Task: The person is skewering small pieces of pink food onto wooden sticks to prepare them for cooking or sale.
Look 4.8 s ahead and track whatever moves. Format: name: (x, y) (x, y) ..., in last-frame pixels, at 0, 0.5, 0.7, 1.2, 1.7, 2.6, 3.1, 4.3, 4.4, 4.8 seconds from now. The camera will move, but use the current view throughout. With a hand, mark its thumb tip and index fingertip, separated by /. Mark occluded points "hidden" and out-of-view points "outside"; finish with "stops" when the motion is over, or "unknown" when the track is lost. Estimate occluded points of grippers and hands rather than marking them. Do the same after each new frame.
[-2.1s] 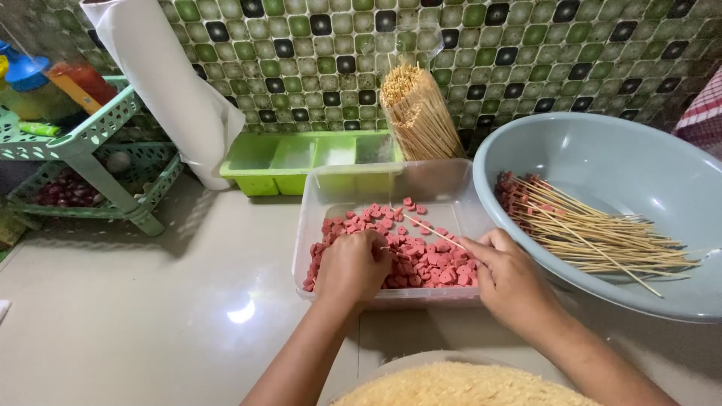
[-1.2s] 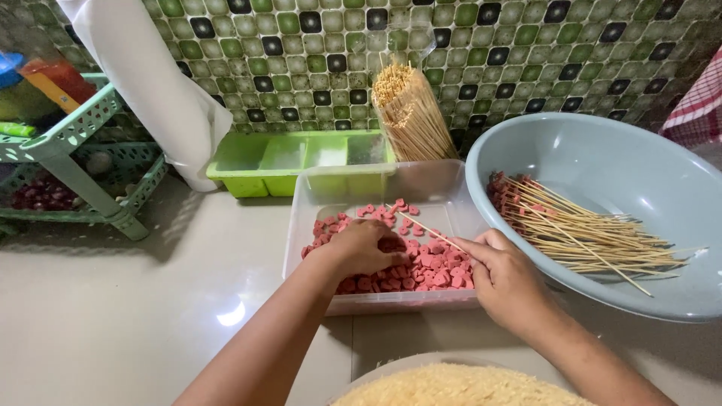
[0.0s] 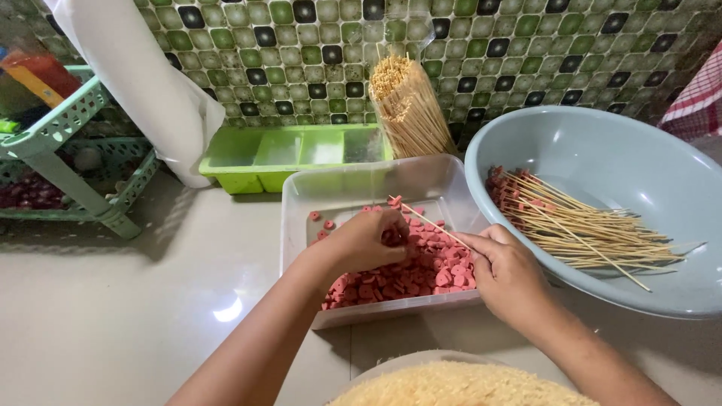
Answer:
wooden skewer: (433, 224) (433, 225) (435, 225) (437, 221) (437, 220) (438, 218) (443, 216) (446, 212) stops
left hand: (402, 254)/(402, 240) (358, 231)/(330, 224) (385, 216)/(330, 212) (441, 230)/(418, 216) (454, 252)/(451, 248) (405, 223)/(363, 202) (460, 235)/(449, 222) (472, 239)/(460, 226) (470, 240)/(463, 232) (400, 224)/(389, 219)
right hand: (479, 257)/(454, 239) (481, 261)/(456, 241) (481, 260)/(456, 240) (480, 257)/(457, 236) (480, 254)/(460, 235) (482, 255)/(458, 232) (484, 253)/(460, 230) (486, 251)/(464, 230) stops

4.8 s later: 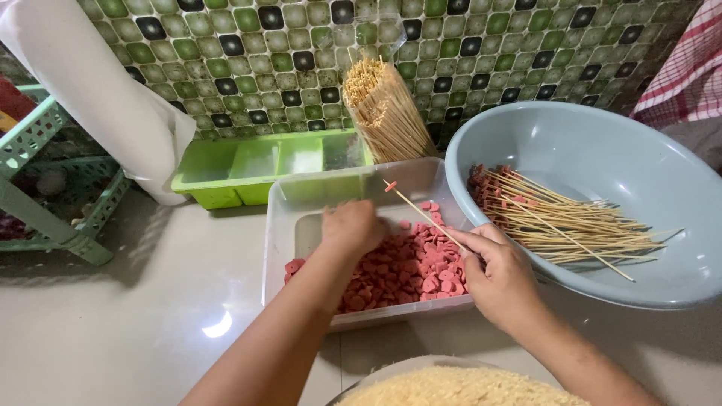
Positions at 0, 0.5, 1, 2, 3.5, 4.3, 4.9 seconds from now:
wooden skewer: (426, 217) (425, 218) (429, 212) (429, 212) (372, 209) (361, 209) (374, 213)
left hand: (381, 230)/(370, 225) (355, 240)/(344, 240) (441, 225)/(420, 208) (455, 235)/(454, 232) (352, 319)/(368, 281) (357, 320)/(364, 277) (357, 324)/(364, 278)
right hand: (468, 255)/(447, 234) (467, 255)/(445, 235) (467, 250)/(446, 231) (466, 251)/(446, 231) (422, 219)/(405, 233) (415, 224)/(378, 214) (361, 102)/(343, 100)

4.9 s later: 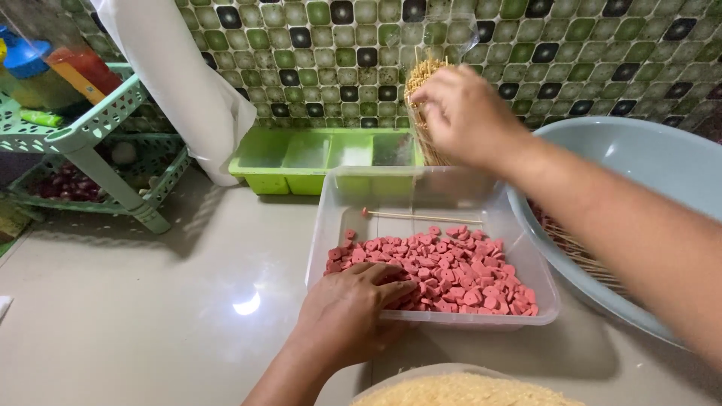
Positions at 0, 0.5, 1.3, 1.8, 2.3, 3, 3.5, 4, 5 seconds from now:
wooden skewer: hidden hidden (472, 58) (474, 242) (439, 243) (436, 255) (431, 257) (425, 251) (422, 256)
left hand: (402, 331)/(412, 285) (403, 326)/(412, 284) (399, 323)/(413, 281) (396, 266)/(404, 252) (365, 261)/(344, 215) (361, 285)/(364, 287) (362, 260)/(361, 262) (365, 250)/(368, 254) (369, 250)/(368, 237)
right hand: (433, 106)/(414, 103) (424, 108)/(400, 99) outside (563, 225)/(568, 214) (497, 276)/(475, 253) (492, 281)/(473, 272) (504, 286)/(462, 264) (507, 289)/(464, 256) (503, 288)/(468, 262)

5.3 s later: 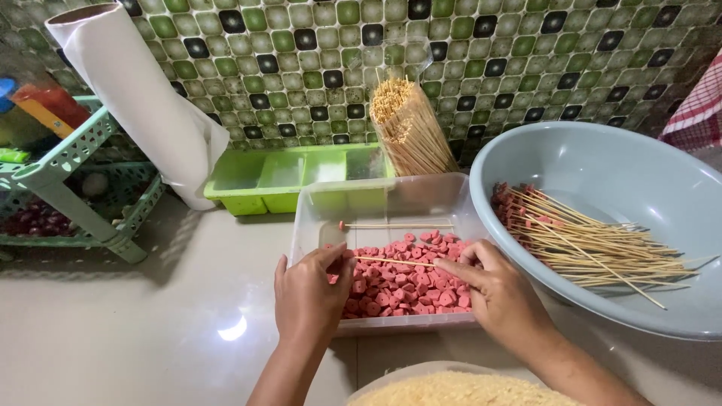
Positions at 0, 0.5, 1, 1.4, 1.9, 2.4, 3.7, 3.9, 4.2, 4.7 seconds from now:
wooden skewer: (395, 262) (398, 263) (401, 265) (396, 272) (385, 273) (380, 273) (379, 279) (383, 276) (381, 270) (376, 211)
left hand: (351, 260)/(346, 250) (352, 266)/(354, 258) (360, 272)/(354, 261) (353, 274)/(353, 273) (352, 274)/(350, 275) (348, 275)/(347, 282) (348, 286)/(348, 270) (351, 282)/(352, 271) (354, 272)/(354, 265) (325, 214)/(334, 219)
right hand: (472, 284)/(435, 262) (471, 284)/(435, 263) (472, 284)/(438, 265) (472, 289)/(438, 268) (466, 290)/(433, 267) (468, 287)/(430, 268) (463, 277)/(429, 274) (455, 273)/(428, 265) (444, 270)/(425, 271) (437, 269)/(446, 225)

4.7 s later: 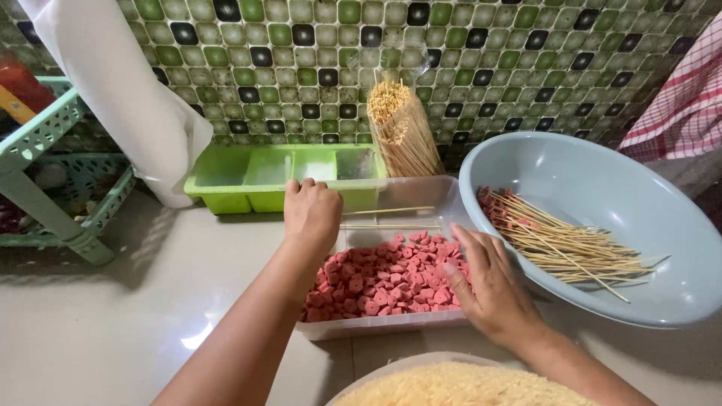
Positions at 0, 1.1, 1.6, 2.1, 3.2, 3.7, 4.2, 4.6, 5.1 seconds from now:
wooden skewer: (384, 211) (384, 228) (384, 228) (384, 228) (388, 231) (385, 212) (400, 207) (396, 226) (399, 213)
left hand: (320, 213)/(329, 218) (370, 110)/(366, 88) (365, 101)/(358, 118) (309, 100)/(310, 106) (339, 245)/(340, 246) (340, 241)/(342, 231) (348, 236)/(353, 226) (341, 237)/(348, 226) (345, 233)/(348, 233)
right hand: (444, 268)/(450, 225) (443, 266)/(443, 235) (444, 266)/(444, 239) (442, 262)/(432, 247) (441, 254)/(436, 260) (441, 249)/(439, 259) stops

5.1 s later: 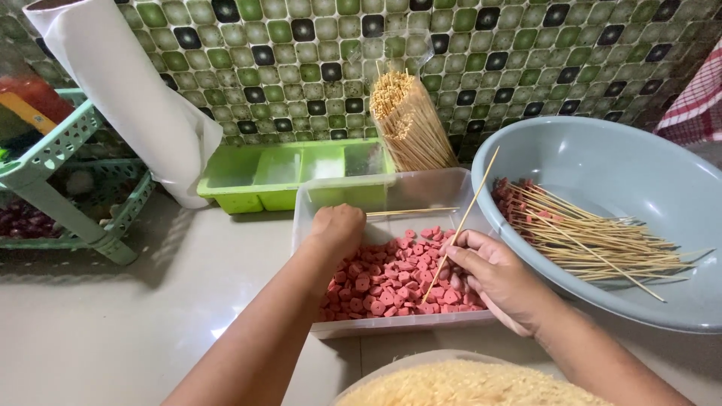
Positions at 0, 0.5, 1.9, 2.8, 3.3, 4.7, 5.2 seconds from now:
wooden skewer: (406, 211) (405, 213) (399, 216) (402, 262) (390, 259) (401, 263) (402, 263)
wooden skewer: (461, 224) (461, 225) (463, 226) (464, 227) (401, 260) (408, 259) (409, 237)
left hand: (351, 232)/(354, 232) (351, 232)/(351, 236) (344, 229)/(331, 243) (336, 228)/(340, 250) (355, 238)/(354, 235) (360, 237)/(355, 225) (365, 265)/(368, 257)
right hand: (448, 250)/(444, 257) (448, 249)/(445, 257) (449, 249)/(448, 258) (451, 252)/(450, 261) (433, 286)/(416, 273) (441, 282)/(424, 274) (447, 259)/(436, 250)

